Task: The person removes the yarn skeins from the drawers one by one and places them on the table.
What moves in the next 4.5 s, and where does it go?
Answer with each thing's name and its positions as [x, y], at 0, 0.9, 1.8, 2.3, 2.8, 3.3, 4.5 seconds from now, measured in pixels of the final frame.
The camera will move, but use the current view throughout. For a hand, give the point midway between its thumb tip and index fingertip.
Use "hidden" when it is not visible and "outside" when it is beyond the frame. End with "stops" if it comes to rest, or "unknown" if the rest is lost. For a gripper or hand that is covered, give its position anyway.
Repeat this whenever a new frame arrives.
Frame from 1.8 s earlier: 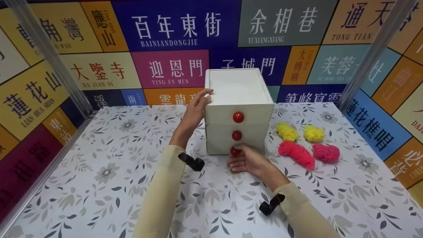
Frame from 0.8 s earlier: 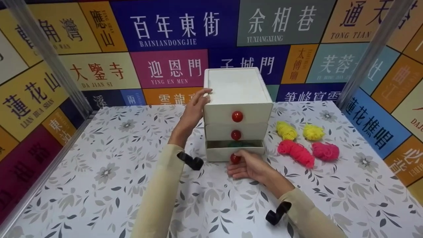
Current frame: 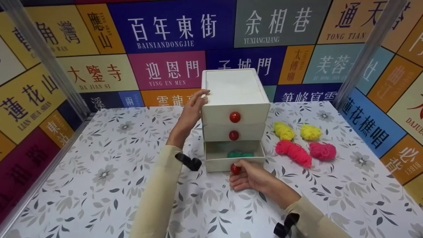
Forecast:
white bottom drawer with red knob: [235, 157] [236, 162] [236, 169] [237, 172] stops
right hand: [236, 166] [237, 175] [239, 190] [239, 196] [239, 199] [240, 202] [244, 169]

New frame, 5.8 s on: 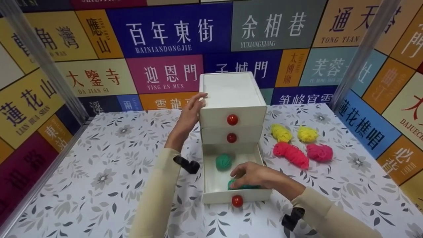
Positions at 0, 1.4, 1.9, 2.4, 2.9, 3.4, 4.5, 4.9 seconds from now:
long green yarn skein: [243, 184] [245, 173] [262, 166] [282, 162] [296, 165] [298, 172] stops
right hand: [235, 179] [241, 164] [259, 154] [280, 148] [292, 153] [295, 162] [294, 155] [282, 151]

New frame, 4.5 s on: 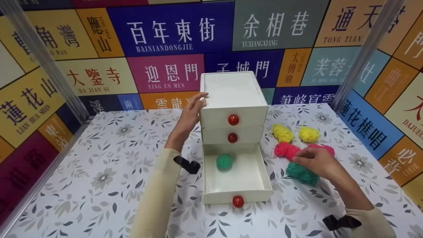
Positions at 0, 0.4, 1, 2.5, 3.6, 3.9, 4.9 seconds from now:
round green yarn ball: [225, 162] [225, 162] [225, 162] [225, 163] [225, 165] [228, 164] [252, 161]
right hand: [296, 156] [284, 152] [257, 145] [230, 151] [229, 158] [230, 157] [255, 153]

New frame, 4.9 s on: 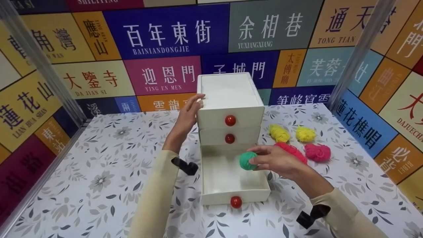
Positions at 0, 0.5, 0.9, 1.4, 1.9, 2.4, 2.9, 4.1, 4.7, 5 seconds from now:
round green yarn ball: [249, 161] [270, 161] [296, 160] [321, 163] [329, 169] stops
right hand: [252, 154] [273, 154] [300, 152] [324, 156] [331, 162] [331, 162] [337, 153] [282, 158] [263, 178] [253, 190]

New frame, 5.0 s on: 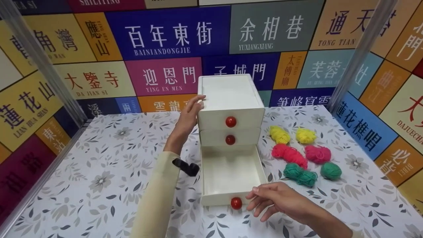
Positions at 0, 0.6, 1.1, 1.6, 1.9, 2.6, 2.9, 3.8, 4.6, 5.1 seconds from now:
white bottom drawer with red knob: [235, 178] [235, 178] [234, 178] [234, 178] [235, 178] [233, 175] [232, 172] [232, 166] [232, 163] [231, 158]
right hand: [253, 191] [241, 204] [238, 209] [238, 209] [236, 206] [233, 201] [233, 196] [231, 182] [232, 176] [231, 167]

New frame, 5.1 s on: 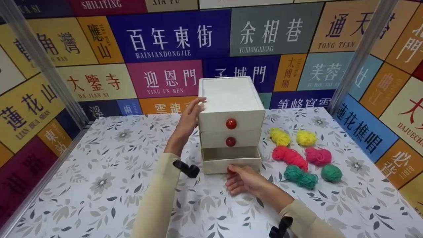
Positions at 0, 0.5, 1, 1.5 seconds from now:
right hand: [231, 169] [229, 161] [229, 159] unknown

